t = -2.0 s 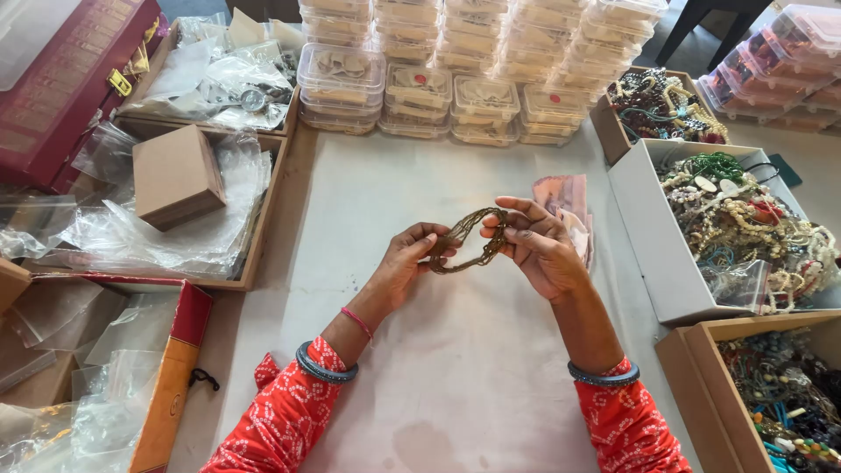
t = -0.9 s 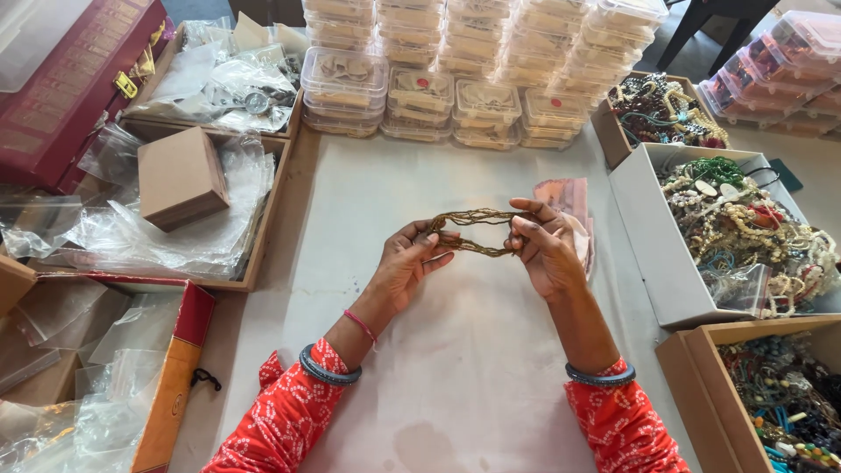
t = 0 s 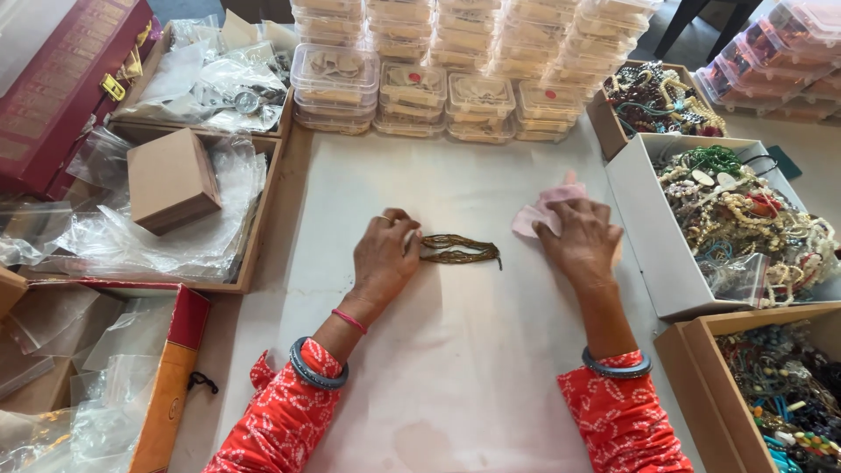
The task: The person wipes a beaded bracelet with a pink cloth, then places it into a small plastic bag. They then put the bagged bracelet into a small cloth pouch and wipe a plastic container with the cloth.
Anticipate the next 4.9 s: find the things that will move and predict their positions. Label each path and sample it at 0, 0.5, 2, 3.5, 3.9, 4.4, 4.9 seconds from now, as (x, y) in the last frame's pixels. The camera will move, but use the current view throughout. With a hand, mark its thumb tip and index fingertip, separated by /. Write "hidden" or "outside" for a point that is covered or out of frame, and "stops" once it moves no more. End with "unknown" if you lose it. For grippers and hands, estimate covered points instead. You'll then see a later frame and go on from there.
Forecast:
brown multi-strand beaded bracelet: (457, 248) (459, 257) (454, 261) (460, 274) (489, 250) (505, 243) (495, 255)
pink cloth: (549, 210) (502, 215) (542, 257) (574, 243) (561, 233) (576, 243) (571, 243)
left hand: (419, 234)/(417, 231) (430, 296)/(433, 271) (423, 292)/(424, 277) (438, 266)/(424, 274) (474, 255)/(481, 250) (521, 221)/(514, 213) (443, 285)/(445, 257)
right hand: (534, 228)/(549, 205) (520, 249)/(507, 228) (542, 311)/(534, 263) (568, 248)/(576, 235) (534, 274)/(543, 222) (561, 273)/(559, 237) (560, 254)/(573, 227)

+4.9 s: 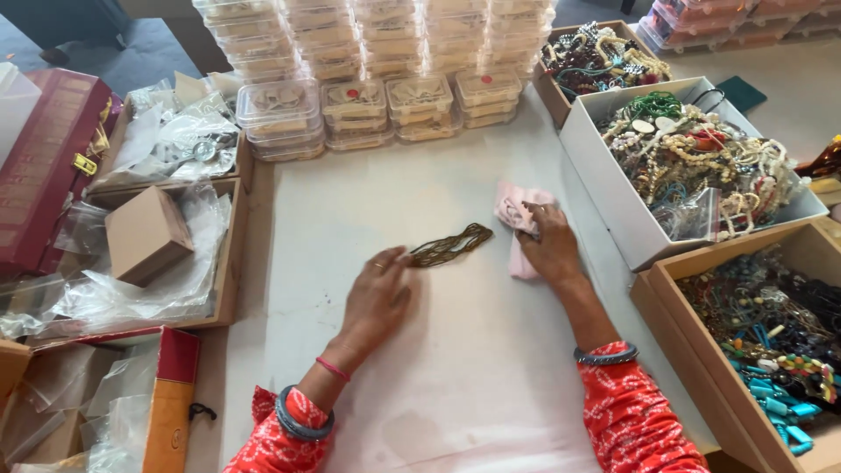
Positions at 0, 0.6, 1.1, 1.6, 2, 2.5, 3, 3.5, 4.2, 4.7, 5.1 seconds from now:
brown multi-strand beaded bracelet: (448, 246) (448, 247) (447, 248) (447, 247) (444, 248) (439, 254) (443, 250) (445, 249) (439, 254) (456, 247) (469, 248)
pink cloth: (520, 221) (508, 217) (514, 212) (521, 221) (513, 248) (496, 253) (511, 236) (510, 232) (477, 233) (512, 236) (513, 235)
left hand: (404, 284)/(402, 258) (421, 296)/(418, 277) (417, 295)/(418, 274) (416, 295)/(418, 276) (414, 294)/(416, 276) (415, 294)/(418, 278) (413, 293)/(416, 279) (414, 294)/(416, 277) (414, 291)/(416, 277) (440, 245)/(440, 231) (468, 242)/(470, 236)
right hand: (518, 233)/(525, 205) (527, 237)/(516, 213) (528, 233)/(520, 218) (540, 230)/(544, 223) (511, 227)/(528, 211) (502, 259)/(481, 229) (520, 239)/(513, 215) (522, 241)/(513, 213) (495, 253)/(473, 233) (526, 235)/(516, 211) (526, 235)/(517, 213)

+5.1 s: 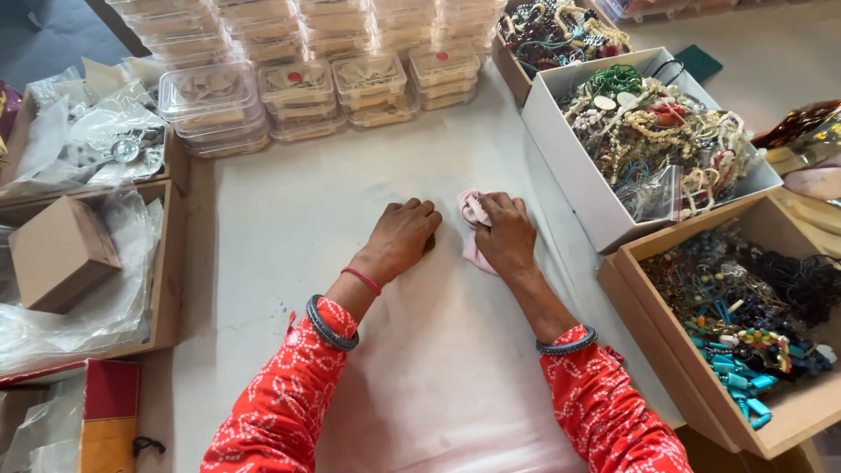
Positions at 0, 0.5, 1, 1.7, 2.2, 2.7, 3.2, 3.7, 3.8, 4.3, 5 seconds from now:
brown multi-strand beaded bracelet: (430, 240) (431, 210) (405, 254) (386, 270) (388, 268) (388, 266) (399, 264) (406, 256) (417, 247) (435, 235) (411, 230)
pink cloth: (474, 223) (473, 222) (444, 221) (407, 251) (412, 248) (414, 247) (456, 217) (499, 217) (498, 216) (497, 217) (485, 211)
left hand: (427, 235)/(430, 228) (427, 193)/(440, 167) (382, 313)/(378, 270) (383, 309)/(380, 273) (382, 307)/(379, 275) (381, 306)/(377, 275) (375, 301)/(367, 285) (398, 261)/(389, 248) (423, 259)/(417, 233) (422, 240)/(421, 231) (382, 274)/(378, 243)
right hand: (488, 223)/(478, 200) (486, 224)/(479, 202) (449, 236)/(438, 221) (429, 273)/(405, 259) (435, 267)/(413, 253) (440, 266)/(417, 252) (478, 234)/(456, 219) (513, 215)/(509, 193) (512, 216)/(508, 193) (511, 218)/(506, 194) (493, 218)/(488, 191)

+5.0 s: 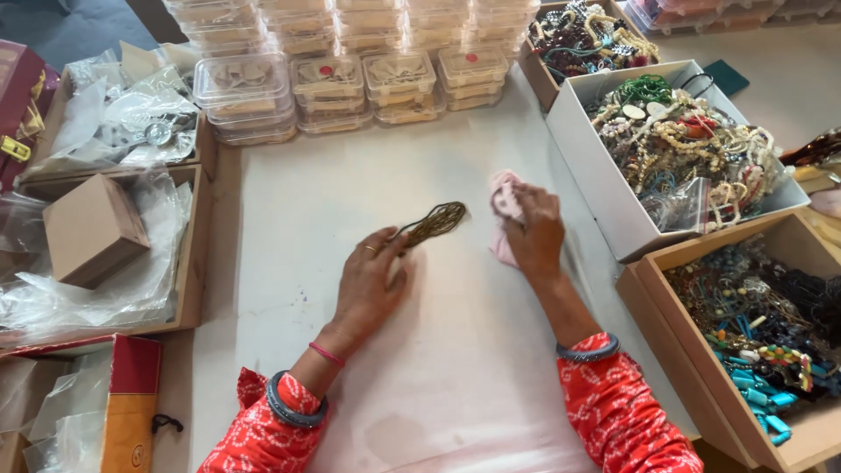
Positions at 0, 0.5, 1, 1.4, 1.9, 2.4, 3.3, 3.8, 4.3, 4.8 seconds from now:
brown multi-strand beaded bracelet: (432, 223) (433, 226) (430, 229) (426, 227) (422, 232) (397, 237) (389, 243) (410, 234) (435, 188) (421, 240)
pink cloth: (506, 210) (487, 211) (479, 207) (481, 207) (500, 213) (464, 204) (410, 222) (492, 221) stops
left hand: (401, 266)/(399, 234) (403, 274)/(404, 257) (403, 275)/(406, 268) (400, 275)/(402, 260) (396, 258)/(390, 251) (374, 260)/(363, 236) (366, 258)/(371, 243) (374, 251)/(367, 243) (434, 162)/(438, 152) (393, 297)/(402, 280)
right hand: (514, 218)/(511, 190) (493, 229)/(482, 208) (484, 219)/(469, 202) (491, 217)/(476, 208) (515, 220)/(503, 191) (480, 220)/(468, 197) (432, 241)/(411, 223) (505, 221)/(498, 194) (505, 221)/(500, 198) (505, 218)/(500, 191)

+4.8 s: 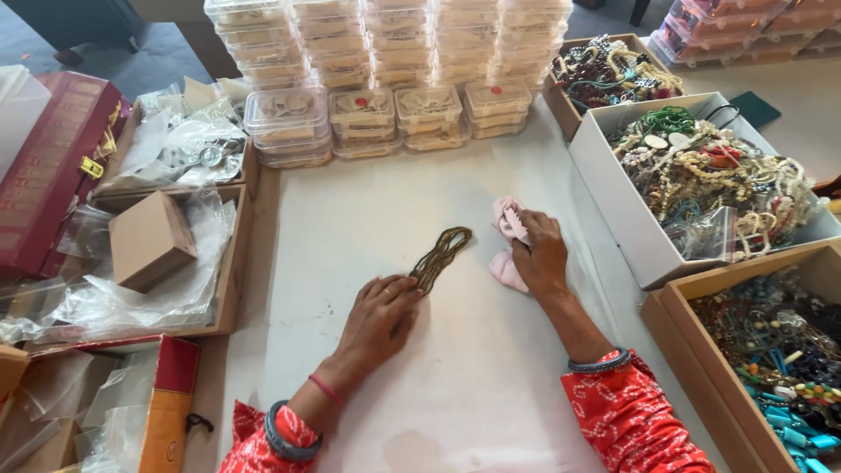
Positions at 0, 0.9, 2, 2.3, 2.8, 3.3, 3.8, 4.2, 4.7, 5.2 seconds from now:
brown multi-strand beaded bracelet: (439, 259) (419, 281) (449, 247) (434, 265) (436, 265) (434, 267) (452, 248) (433, 268) (452, 262) (433, 246)
pink cloth: (509, 236) (432, 257) (413, 266) (478, 233) (554, 248) stops
left hand: (412, 313)/(420, 297) (412, 324)/(410, 298) (413, 321)/(409, 298) (411, 320)/(411, 296) (412, 321)/(411, 297) (418, 296)/(412, 268) (452, 256)/(441, 223) (435, 248)/(432, 214) (446, 256)/(460, 241) (407, 213)/(424, 186)
right hand: (521, 239)/(516, 213) (455, 280)/(424, 267) (428, 297)/(405, 288) (498, 247)/(480, 230) (466, 243)/(463, 232) (463, 243)/(466, 237) (459, 247)/(457, 237) (455, 247)/(455, 233) (480, 230)/(479, 217) (446, 260)/(449, 248)

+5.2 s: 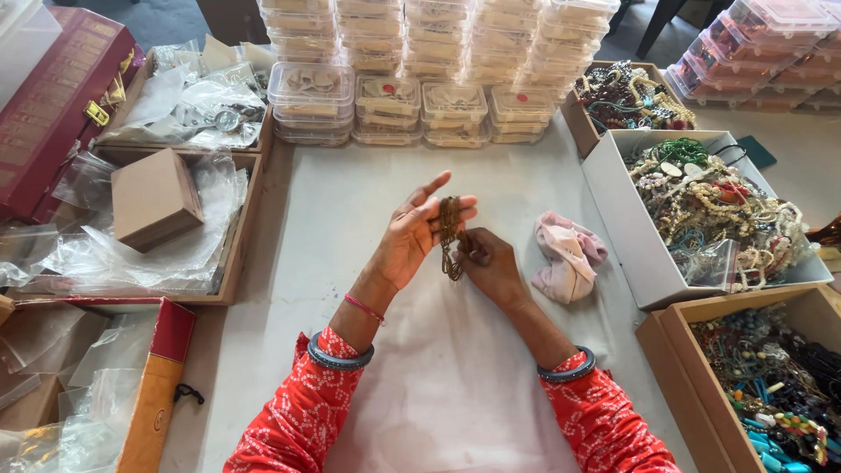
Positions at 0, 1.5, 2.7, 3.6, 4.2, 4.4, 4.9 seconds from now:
brown multi-strand beaded bracelet: (449, 236) (451, 254) stops
left hand: (434, 199)/(451, 175) (464, 232)/(465, 235) (461, 224)/(465, 208) (443, 248)/(442, 238) (445, 244)/(444, 243) (445, 247)/(446, 242) (443, 253)/(454, 240)
right hand: (457, 252)/(461, 241) (467, 246)/(468, 231) (491, 232)/(465, 217) (461, 251)/(460, 242) (470, 249)/(465, 239) (464, 249)/(458, 237) (463, 246)/(460, 237)

